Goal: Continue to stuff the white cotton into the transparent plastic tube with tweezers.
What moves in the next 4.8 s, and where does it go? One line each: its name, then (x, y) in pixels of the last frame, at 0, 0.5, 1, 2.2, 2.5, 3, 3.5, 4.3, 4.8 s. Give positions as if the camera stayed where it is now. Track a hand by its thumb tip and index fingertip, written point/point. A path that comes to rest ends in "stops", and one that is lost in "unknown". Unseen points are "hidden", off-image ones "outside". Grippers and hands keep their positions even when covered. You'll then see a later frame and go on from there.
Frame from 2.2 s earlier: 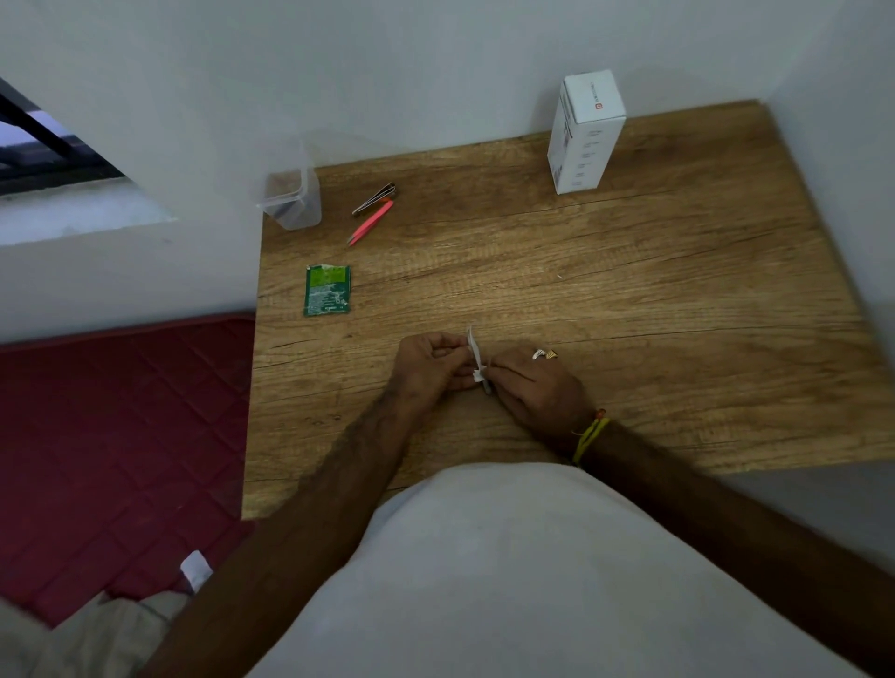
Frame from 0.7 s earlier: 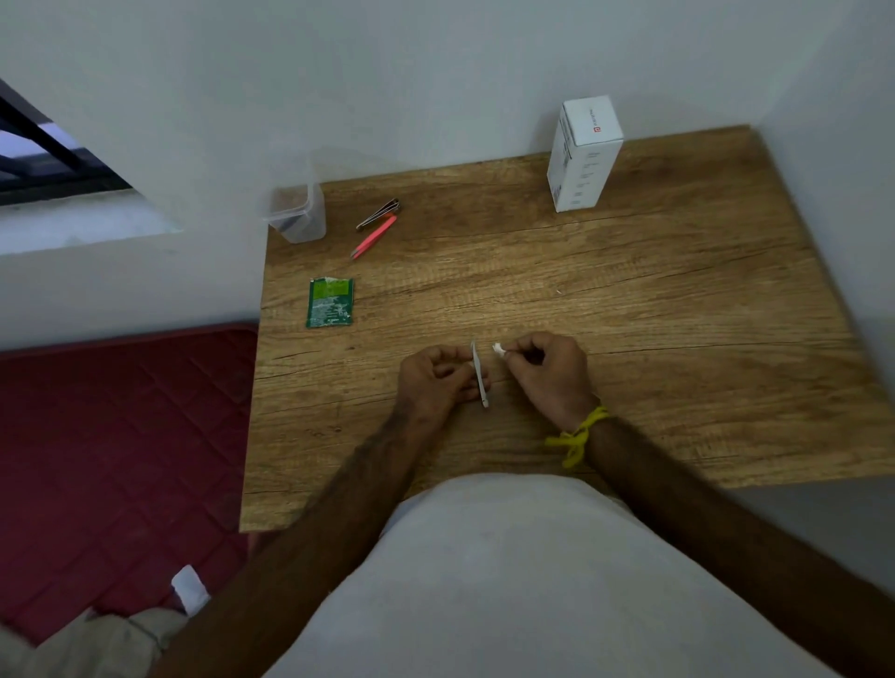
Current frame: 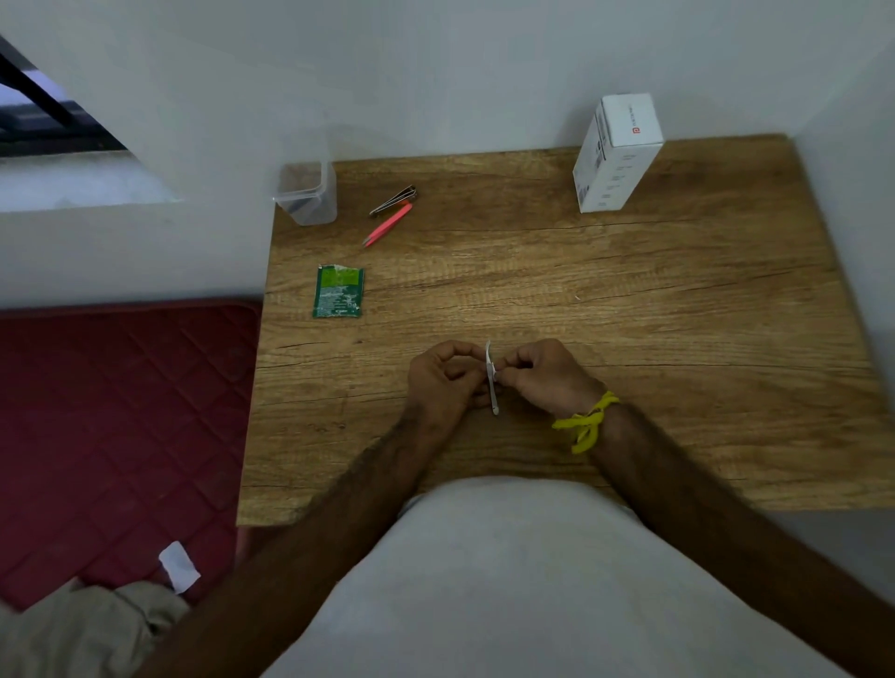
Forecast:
silver metal tweezers: (492, 379) (495, 377) (504, 356) (504, 358) (500, 354) (495, 351) (501, 354) stops
small white cotton piece: (494, 370) (495, 366) (507, 349) (509, 339) (506, 337) (529, 341) (509, 341) (517, 338) (505, 355)
left hand: (485, 374)/(485, 361) (492, 368)/(492, 353) (509, 383)/(500, 355) (502, 377)/(497, 364) (494, 366)/(492, 357) (481, 368)/(484, 360) (491, 377)/(486, 359) (500, 376)/(497, 357) (503, 379)/(505, 363)
right hand: (496, 371)/(494, 379) (491, 369)/(491, 374) (501, 355)/(502, 361) (504, 347)/(504, 354) (504, 347)/(506, 350) (526, 346)/(529, 351) (506, 350)/(505, 350) (517, 343)/(514, 343) (507, 359)/(504, 357)

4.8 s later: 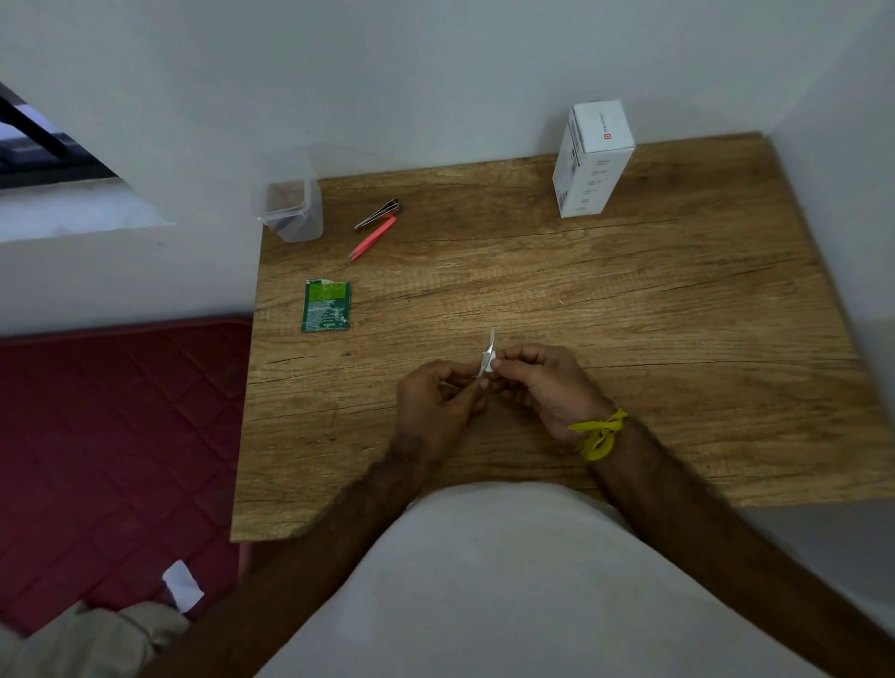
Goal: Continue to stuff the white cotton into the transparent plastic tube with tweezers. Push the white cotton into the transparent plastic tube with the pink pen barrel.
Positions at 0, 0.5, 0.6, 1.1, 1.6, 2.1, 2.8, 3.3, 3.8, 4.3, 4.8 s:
silver metal tweezers: (488, 358) (487, 353) (487, 354) (490, 356) (462, 358) (455, 359) (405, 330) (288, 205) hidden hidden hidden
small white cotton piece: (489, 361) (489, 350) (488, 354) (500, 334) (506, 326) (483, 321) (426, 270) (427, 266) (429, 264) (429, 261) (440, 262)
pink pen-like tweezers: (373, 238) (373, 238) (373, 238) (373, 238) (373, 238) (373, 238) (373, 238) (373, 238) (373, 238) (377, 234) (419, 275)
left hand: (488, 385)/(489, 369) (489, 378)/(490, 364) (488, 379)/(488, 367) (485, 379)/(489, 367) (459, 378)/(455, 361) (452, 383)/(448, 374) (409, 350)/(400, 345) (286, 208)/(284, 213) (292, 178)/(272, 169) (369, 245)/(363, 241) (416, 297)/(407, 292)
right hand: (491, 365)/(488, 363) (491, 359)/(483, 359) (488, 362)/(479, 362) (498, 344)/(495, 345) (509, 331)/(505, 332) (486, 321)/(487, 330) (431, 264)/(438, 283) (429, 257)/(437, 269) (434, 250)/(445, 256) (426, 261)/(435, 272) (445, 268)/(450, 279)

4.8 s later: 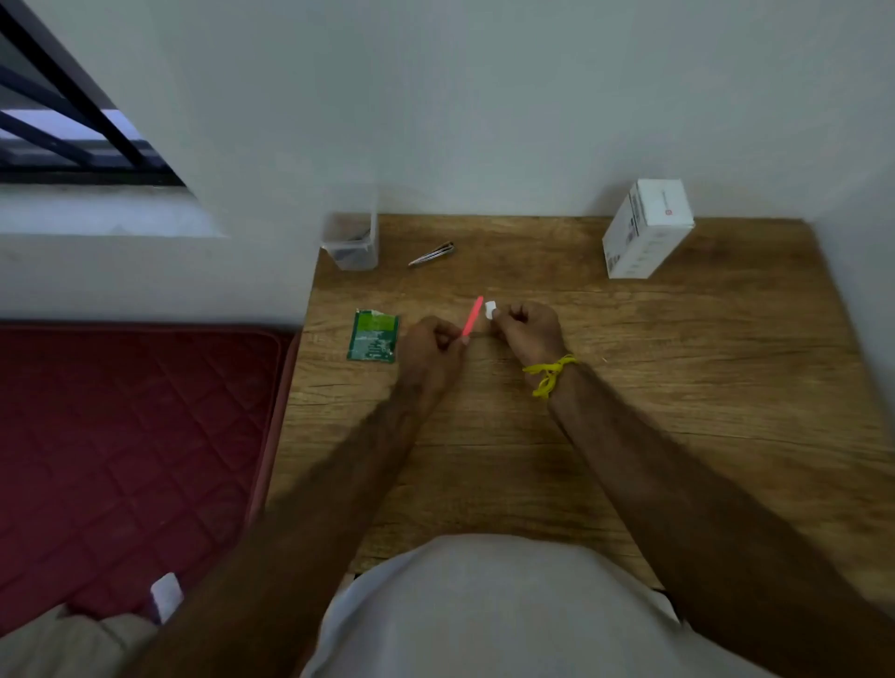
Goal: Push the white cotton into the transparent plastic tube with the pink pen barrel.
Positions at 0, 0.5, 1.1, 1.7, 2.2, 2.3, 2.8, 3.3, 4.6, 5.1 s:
small white cotton piece: (491, 309) (527, 385) (507, 387) (506, 386) (501, 390) (507, 389) (507, 391) (504, 396) (502, 404) (501, 406)
pink pen-like tweezers: (471, 320) (501, 410) (505, 419) stops
left hand: (465, 340)/(458, 335) (505, 438)/(494, 414) (509, 449)/(505, 425) (510, 452)/(508, 428) (508, 450)/(505, 428) (509, 449)/(505, 427) (509, 449)/(506, 428) (508, 447)/(505, 427) (511, 457)/(505, 422) (509, 457)/(503, 422)
right hand: (494, 315)/(498, 327) (536, 393)/(536, 396) (520, 397)/(518, 390) (520, 397)/(514, 391) (518, 400)/(511, 390) (520, 398)/(514, 388) (517, 401)/(511, 395) (515, 404)/(511, 400) (514, 412)/(510, 409) (510, 415)/(508, 413)

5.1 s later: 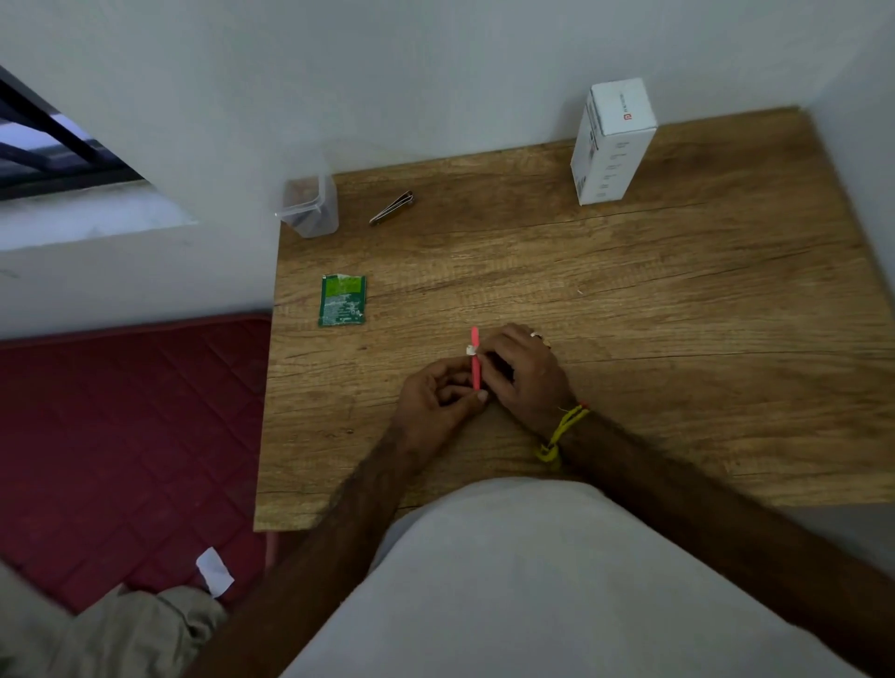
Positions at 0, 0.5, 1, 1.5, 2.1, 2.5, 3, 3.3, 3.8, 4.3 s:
small white cotton piece: (471, 350) (467, 356) (468, 367) (469, 378) (469, 388) (470, 393) (486, 350) (479, 339) (486, 327) (485, 326)
left hand: (483, 399)/(476, 366) (481, 400)/(474, 367) (480, 404)/(472, 364) (480, 403)/(474, 364) (472, 367)/(472, 370) (472, 366)/(471, 366) (469, 365)/(474, 360) (482, 370)/(477, 362) (484, 375)/(498, 361) (485, 387)/(499, 364)
right hand: (481, 357)/(479, 356) (481, 363)/(480, 359) (480, 370)/(480, 367) (482, 378)/(479, 373) (481, 390)/(479, 382) (481, 392)/(480, 388) (499, 357)/(501, 354) (491, 347)/(491, 346) (499, 337)/(501, 336) (497, 337)/(496, 334)

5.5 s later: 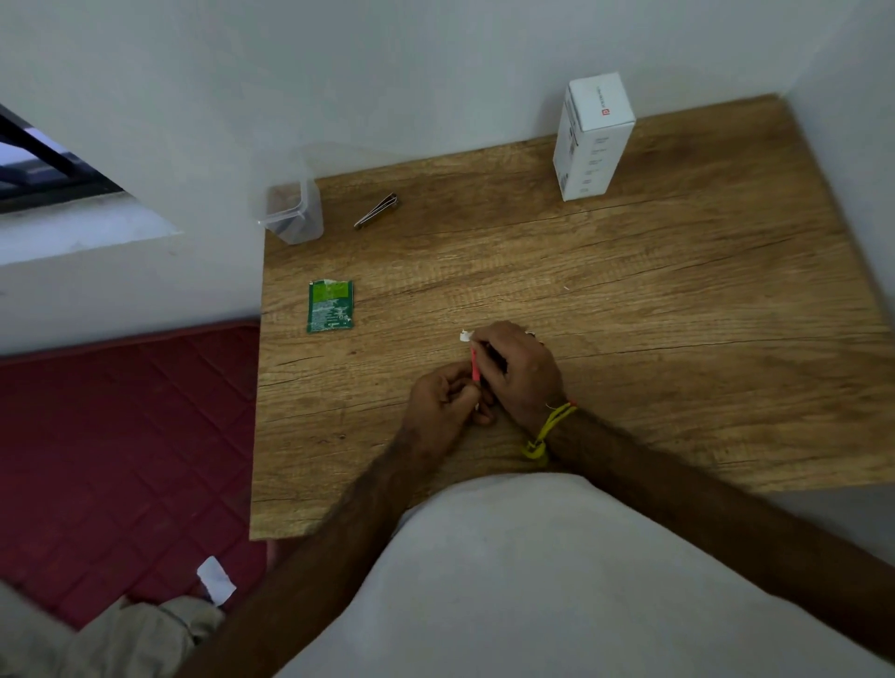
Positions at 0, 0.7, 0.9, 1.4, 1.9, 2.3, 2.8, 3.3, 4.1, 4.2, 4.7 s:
small white cotton piece: (466, 335) (472, 327) (473, 332) (473, 334) (469, 338) (466, 346) (465, 352) (463, 354) (468, 358) (464, 359) (464, 364)
left hand: (471, 391)/(490, 378) (475, 385)/(490, 374) (475, 385)/(490, 375) (474, 384)/(491, 372) (475, 383)/(492, 369) (477, 395)/(494, 376) (477, 391)/(492, 372) (477, 390)/(488, 372) (484, 399)/(492, 372) (483, 400)/(491, 372) (482, 400)/(483, 356)
right hand: (481, 347)/(475, 338) (486, 340)/(479, 330) (484, 342)/(478, 332) (487, 343)/(479, 335) (482, 350)/(472, 338) (482, 352)/(475, 344) (479, 356)/(474, 351) (477, 357)/(473, 352) (479, 361)/(474, 355) (478, 364)/(471, 357) (478, 370)/(472, 362)

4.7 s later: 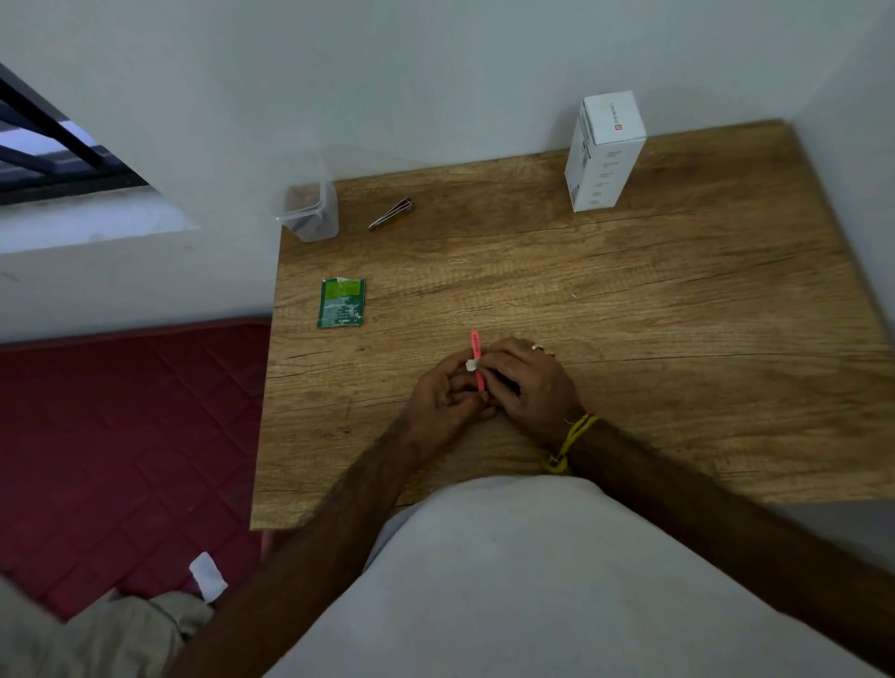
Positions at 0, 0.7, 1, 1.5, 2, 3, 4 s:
small white cotton piece: (471, 365) (471, 369) (471, 374) (474, 378) (474, 382) (476, 396) (480, 405)
left hand: (487, 401)/(490, 358) (487, 399)/(487, 358) (487, 399)/(486, 359) (475, 379)/(486, 358) (465, 364)/(486, 359) (477, 368)/(484, 358) (475, 366)/(483, 358)
right hand: (485, 371)/(480, 363) (487, 371)/(481, 363) (485, 377)/(480, 371) (488, 382)/(482, 373) (487, 387)/(482, 379) (491, 395)/(485, 389) (490, 405)/(489, 400)

